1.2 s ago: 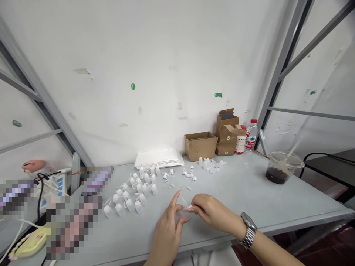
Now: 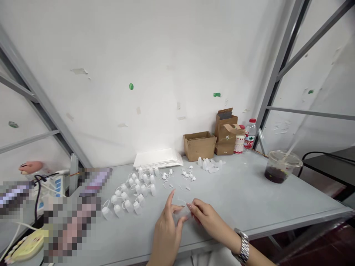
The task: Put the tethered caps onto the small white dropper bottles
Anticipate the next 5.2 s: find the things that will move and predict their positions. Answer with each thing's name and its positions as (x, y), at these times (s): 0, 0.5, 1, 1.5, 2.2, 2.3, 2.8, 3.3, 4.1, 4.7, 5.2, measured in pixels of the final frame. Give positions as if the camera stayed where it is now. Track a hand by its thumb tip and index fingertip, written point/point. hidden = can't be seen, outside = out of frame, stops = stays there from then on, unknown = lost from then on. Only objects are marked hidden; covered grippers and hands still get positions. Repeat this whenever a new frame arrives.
small white dropper bottle with tethered cap: (184, 212) (180, 212) (185, 213) (186, 215) (187, 214) (187, 214) (187, 214) (186, 214) (184, 216) (113, 228) (111, 225)
left hand: (180, 214)/(172, 192) (182, 210)/(164, 191) (186, 214)/(170, 194) (186, 214)/(170, 194) (186, 214)/(171, 193) (187, 214)/(171, 193) (186, 214)/(172, 193) (186, 215)/(172, 194) (181, 217)/(170, 195) (117, 227)/(111, 226) (117, 220)/(107, 221)
right hand: (189, 202)/(193, 215) (188, 207)/(182, 210) (200, 193)/(197, 198) (199, 199)/(192, 208) (199, 199)/(192, 206) (199, 199)/(192, 206) (199, 198)/(193, 207) (199, 201)/(192, 209) (193, 206)/(188, 214) (193, 208)/(186, 206) (220, 174)/(215, 170)

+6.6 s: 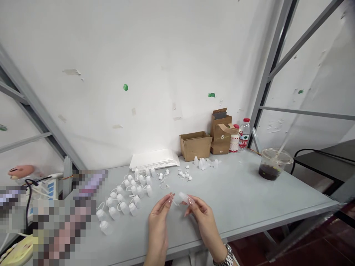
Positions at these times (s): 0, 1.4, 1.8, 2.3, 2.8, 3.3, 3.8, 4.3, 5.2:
small translucent dropper bottle with tether: (183, 198) (179, 207) (182, 205) (182, 206) (186, 205) (181, 210) (179, 210) (178, 210) (175, 211)
left hand: (172, 199)/(170, 195) (172, 199)/(174, 197) (177, 202)/(178, 196) (181, 207)/(181, 195) (177, 205)/(183, 194) (176, 203)/(179, 201) (176, 205)/(178, 198) (177, 203)/(180, 201) (175, 201)/(176, 200)
right hand: (190, 200)/(185, 197) (184, 205)/(179, 209) (187, 204)/(181, 209) (188, 204)/(180, 212) (191, 201)/(182, 210) (183, 209)/(179, 212) (179, 214)/(177, 213) (180, 212)/(177, 217) (180, 213)/(179, 215)

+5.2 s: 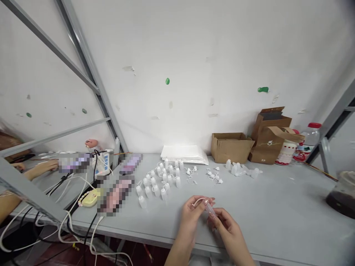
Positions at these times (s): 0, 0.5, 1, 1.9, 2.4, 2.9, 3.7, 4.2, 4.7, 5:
left hand: (207, 200)/(208, 199) (208, 199)/(210, 199) (208, 200)/(210, 200) (209, 198)/(211, 201) (211, 202)/(215, 203) (207, 198)/(213, 204) (208, 196)/(213, 197) (211, 200)/(214, 200) stops
right hand: (211, 213)/(208, 215) (210, 214)/(207, 215) (209, 215)/(208, 214) (210, 214)/(207, 210) (213, 212)/(209, 217) (210, 214)/(207, 216) (212, 211)/(207, 210) (212, 212)/(208, 214) (213, 213)/(209, 217) (217, 209)/(211, 221)

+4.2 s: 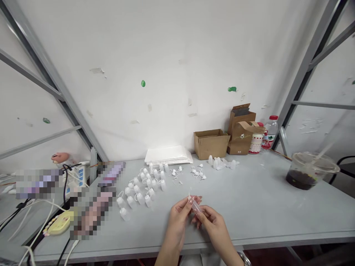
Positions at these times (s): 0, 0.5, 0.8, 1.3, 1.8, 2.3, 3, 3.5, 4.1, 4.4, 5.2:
right hand: (195, 210)/(192, 212) (196, 211)/(193, 215) (199, 206)/(195, 219) (194, 212)/(193, 215) (196, 209)/(193, 215) (201, 205)/(195, 221) (197, 208)/(193, 210) (196, 208)/(193, 217) (201, 207)/(197, 218) (200, 207)/(197, 219) (195, 211)/(191, 210)

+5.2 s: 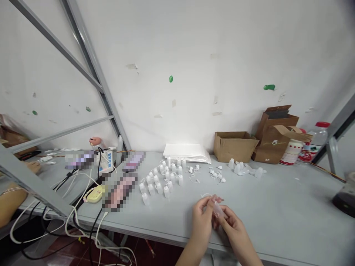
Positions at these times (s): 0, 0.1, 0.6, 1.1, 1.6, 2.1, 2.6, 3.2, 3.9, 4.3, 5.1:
small translucent dropper bottle with tether: (219, 210) (217, 206) (218, 210) (220, 210) (219, 211) (215, 208) (218, 202) (220, 202) (219, 202) (219, 201) (223, 201)
left hand: (211, 194)/(220, 200) (207, 192)/(219, 197) (214, 196)/(221, 201) (217, 200)/(224, 205) (219, 203)/(224, 206) (209, 196)/(215, 198) (205, 191)/(211, 193) (201, 175)/(199, 169) unknown
right hand: (216, 212)/(210, 209) (216, 210)/(209, 211) (218, 211)/(211, 218) (221, 211)/(215, 221) (221, 211)/(214, 222) (218, 208)/(212, 214) (222, 207)/(213, 207) (224, 205)/(214, 205) (223, 207)/(213, 206) (224, 206)/(213, 206) (226, 206)/(219, 202)

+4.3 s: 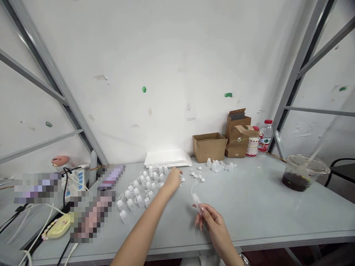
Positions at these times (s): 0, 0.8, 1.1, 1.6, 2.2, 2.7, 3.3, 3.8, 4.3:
small translucent dropper bottle with tether: (197, 202) (200, 200) (200, 200) (201, 200) (191, 207) stops
small white nozzle cap: hidden (183, 174) (179, 172) (182, 171) (184, 201) (184, 201) (185, 202) stops
left hand: (183, 176)/(182, 171) (183, 174)/(183, 173) (180, 175)/(180, 171) (185, 171)/(184, 170) (185, 201)/(184, 198) (185, 200)/(184, 198) (186, 201)/(187, 198) (185, 203)/(186, 201) (185, 202)/(185, 200)
right hand: (200, 206)/(193, 207) (202, 204)/(197, 202) (202, 205)/(198, 200) (203, 204)/(200, 199) (193, 215)/(190, 204) (194, 217)/(191, 205) (198, 206)/(193, 205) (197, 207)/(195, 210) (195, 211)/(195, 210)

